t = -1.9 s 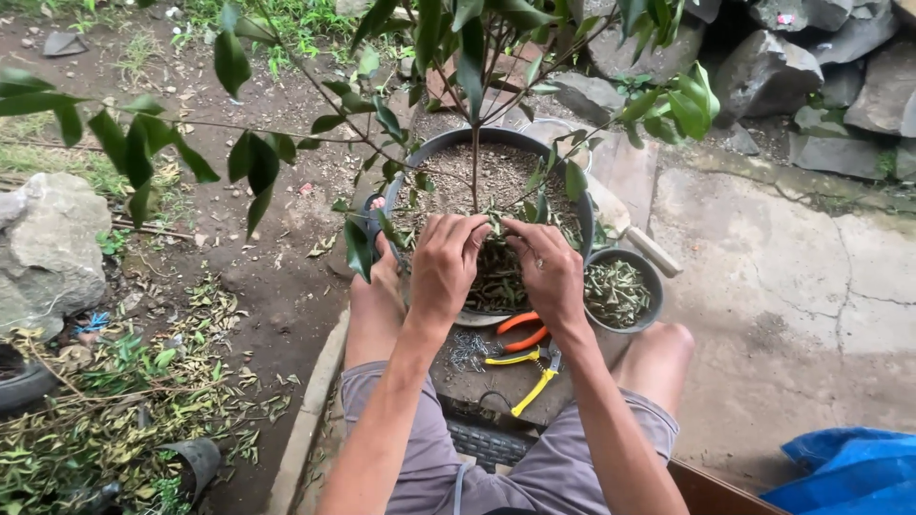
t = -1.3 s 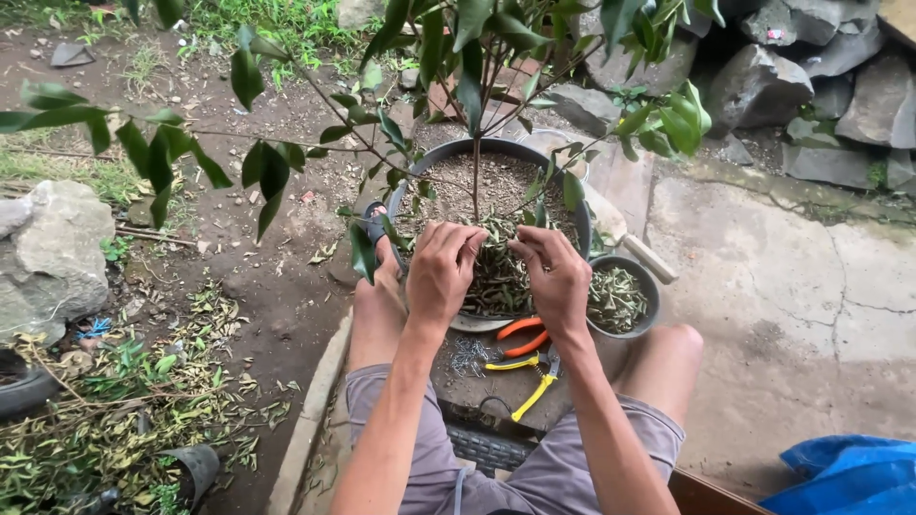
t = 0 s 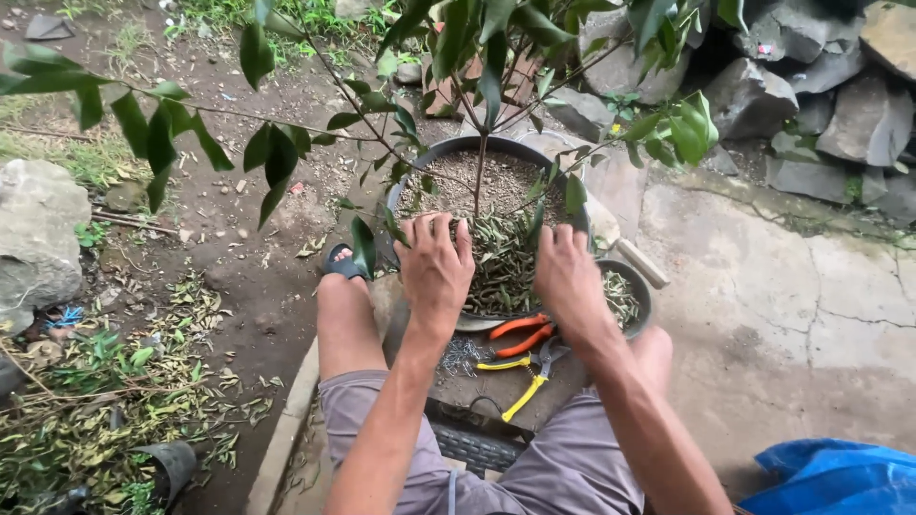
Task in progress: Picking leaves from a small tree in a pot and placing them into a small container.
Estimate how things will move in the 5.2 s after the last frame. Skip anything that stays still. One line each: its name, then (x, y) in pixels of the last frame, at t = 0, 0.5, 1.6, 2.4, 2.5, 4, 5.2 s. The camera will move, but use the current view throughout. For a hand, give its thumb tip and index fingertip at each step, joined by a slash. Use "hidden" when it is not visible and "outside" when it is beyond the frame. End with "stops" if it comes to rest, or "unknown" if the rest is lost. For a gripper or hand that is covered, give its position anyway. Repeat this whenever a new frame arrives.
left hand: (462, 223)/(450, 223) (463, 224)/(454, 224) (465, 274)/(475, 233) (462, 243)/(489, 219) (466, 239)/(492, 215) (483, 245)/(495, 225) (454, 247)/(479, 222)
right hand: (554, 263)/(548, 244) (558, 231)/(550, 213) (488, 291)/(482, 241) (496, 238)/(496, 225) (503, 237)/(498, 225) (611, 266)/(629, 254) (491, 297)/(487, 248)

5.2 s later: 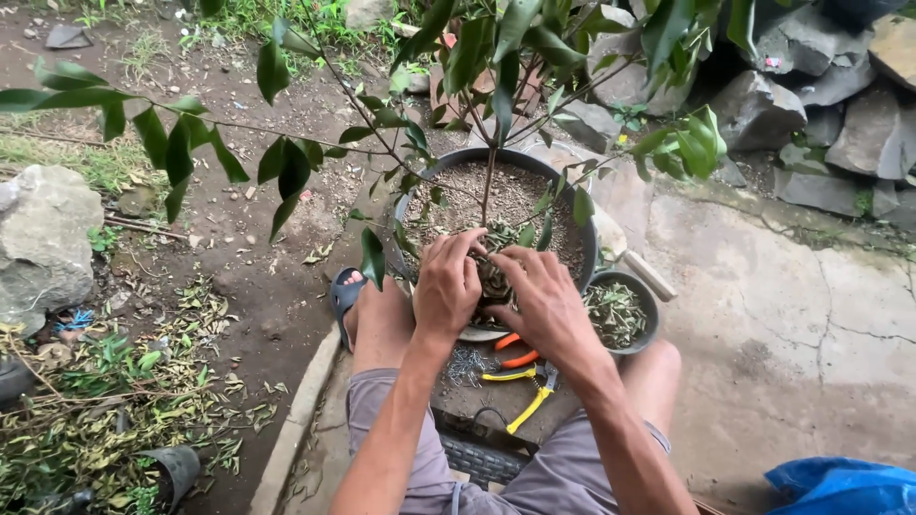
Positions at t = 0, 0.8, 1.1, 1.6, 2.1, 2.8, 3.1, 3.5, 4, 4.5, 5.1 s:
bunch of dried leaf clippings: (491, 267) (482, 269) (481, 275) (492, 273) (502, 264) (505, 269) (505, 269) (503, 270) (507, 278) (508, 272) (495, 274)
left hand: (461, 259)/(486, 234) (452, 246)/(457, 230) (454, 242)/(450, 233) (466, 291)/(462, 257) (502, 270)/(503, 234) (498, 247)/(504, 242) (492, 244)/(498, 239) (492, 245)/(498, 241) (502, 249)/(505, 225) (475, 240)/(488, 223) (466, 310)/(470, 255)
right hand: (497, 309)/(494, 260) (484, 277)/(486, 259) (506, 270)/(495, 259) (508, 301)/(521, 248) (506, 257)/(505, 229) (513, 257)/(510, 246) (539, 253)/(525, 229) (526, 258)/(517, 255) (613, 282)/(613, 273) (518, 306)/(533, 262) (521, 320)/(526, 261)

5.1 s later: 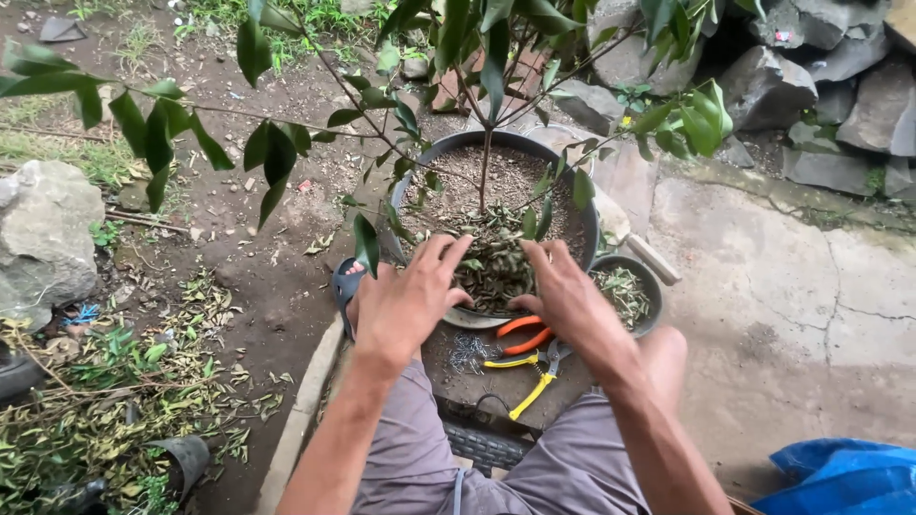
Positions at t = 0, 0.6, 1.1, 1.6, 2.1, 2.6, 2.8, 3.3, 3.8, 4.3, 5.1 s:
bunch of dried leaf clippings: (492, 259) (495, 254) (494, 241) (493, 248) (500, 254) (494, 258) (496, 257) (503, 259) (516, 266) (509, 272) (475, 257)
left hand: (464, 297)/(467, 240) (478, 300)/(478, 229) (488, 255)/(490, 216) (488, 223)/(493, 221) (480, 223)/(486, 224) (484, 224)/(488, 217) (485, 224)/(489, 217) (483, 224)/(486, 222) (499, 225)/(510, 216) (512, 207)/(511, 210) (463, 282)/(463, 244)
right hand: (520, 305)/(524, 245) (516, 303)/(519, 231) (507, 242)/(507, 216) (511, 245)/(494, 230) (533, 231)/(516, 218) (503, 247)/(498, 234) (511, 238)/(502, 224) (540, 231)/(530, 225) (647, 284)/(647, 272) (613, 326)/(605, 315) (491, 270)/(481, 239)

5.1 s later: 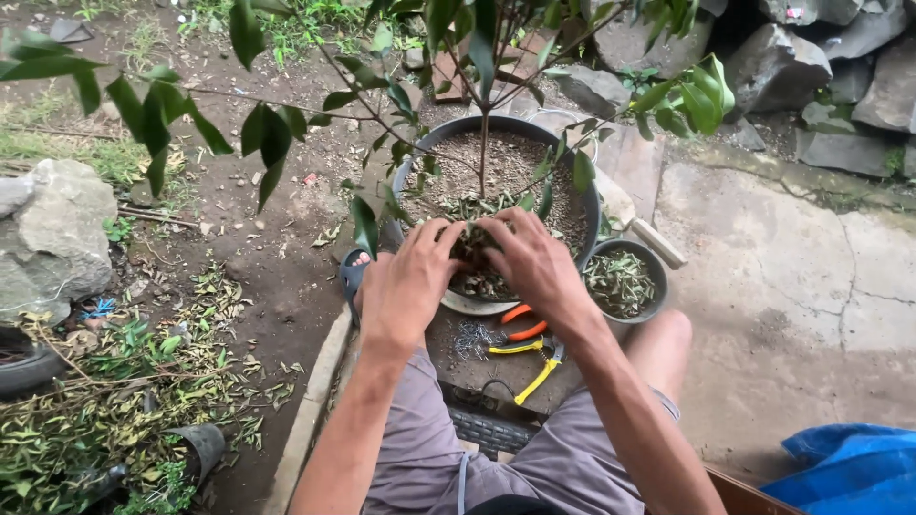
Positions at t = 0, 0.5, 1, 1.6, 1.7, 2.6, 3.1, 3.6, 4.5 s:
bunch of dried leaf clippings: (475, 243) (497, 247) (486, 242) (465, 245) (458, 245) (485, 241) (485, 241) (470, 244) (489, 250)
left hand: (463, 267)/(463, 230) (478, 267)/(484, 222) (461, 279)/(461, 222) (428, 278)/(441, 264) (400, 323)/(430, 308) (467, 277)/(466, 242) (471, 256)/(479, 238) (449, 311)/(479, 296) (457, 257)/(467, 244)
right hand: (492, 256)/(481, 226) (515, 282)/(512, 236) (513, 285)/(514, 234) (488, 251)/(484, 222) (481, 256)/(472, 233) (518, 260)/(501, 243) (503, 272)/(509, 223) (479, 229)/(497, 194) (527, 258)/(517, 236)

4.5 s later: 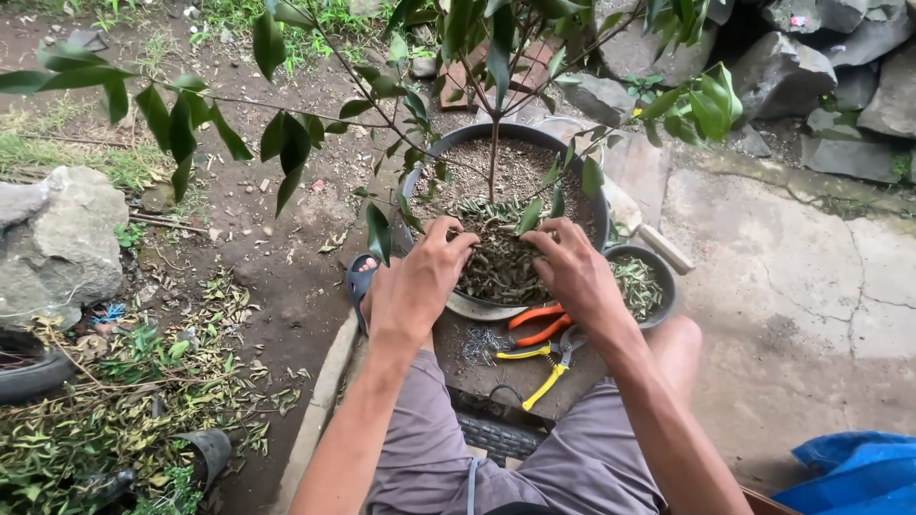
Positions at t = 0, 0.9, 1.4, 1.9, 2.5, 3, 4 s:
left hand: (468, 261)/(477, 249) (485, 226)/(480, 213) (489, 240)/(492, 230) (480, 263)/(468, 243) (488, 260)/(505, 235) (477, 293)/(494, 241) (494, 257)/(502, 236)
right hand: (536, 262)/(526, 241) (531, 247)/(524, 230) (509, 245)/(503, 236) (503, 194)/(505, 190) (511, 281)/(509, 237) (511, 294)/(509, 249) (511, 257)/(512, 240)

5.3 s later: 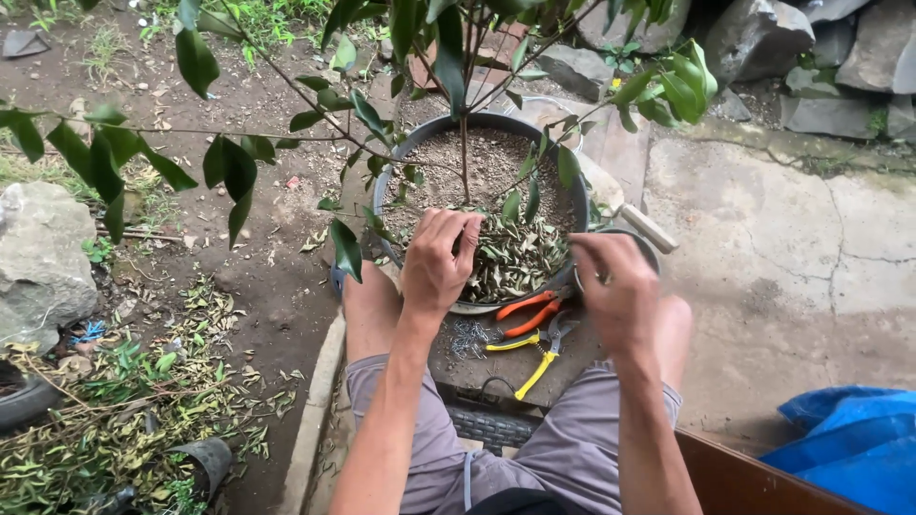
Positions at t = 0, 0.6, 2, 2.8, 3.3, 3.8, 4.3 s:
bunch of dried leaf clippings: (504, 255) (489, 233) (473, 238) (484, 253) (497, 255) (494, 250) (480, 245)
left hand: (480, 221)/(483, 220) (457, 201)/(466, 195) (452, 199)/(459, 191) (444, 273)/(436, 240) (484, 282)/(456, 228) (477, 262)/(463, 226) (469, 261)/(467, 220)
right hand: (572, 250)/(571, 237) (488, 282)/(501, 218) (476, 242)/(470, 221) (520, 260)/(531, 227) (545, 251)/(541, 224) (520, 248)/(516, 216) (488, 260)/(486, 222)

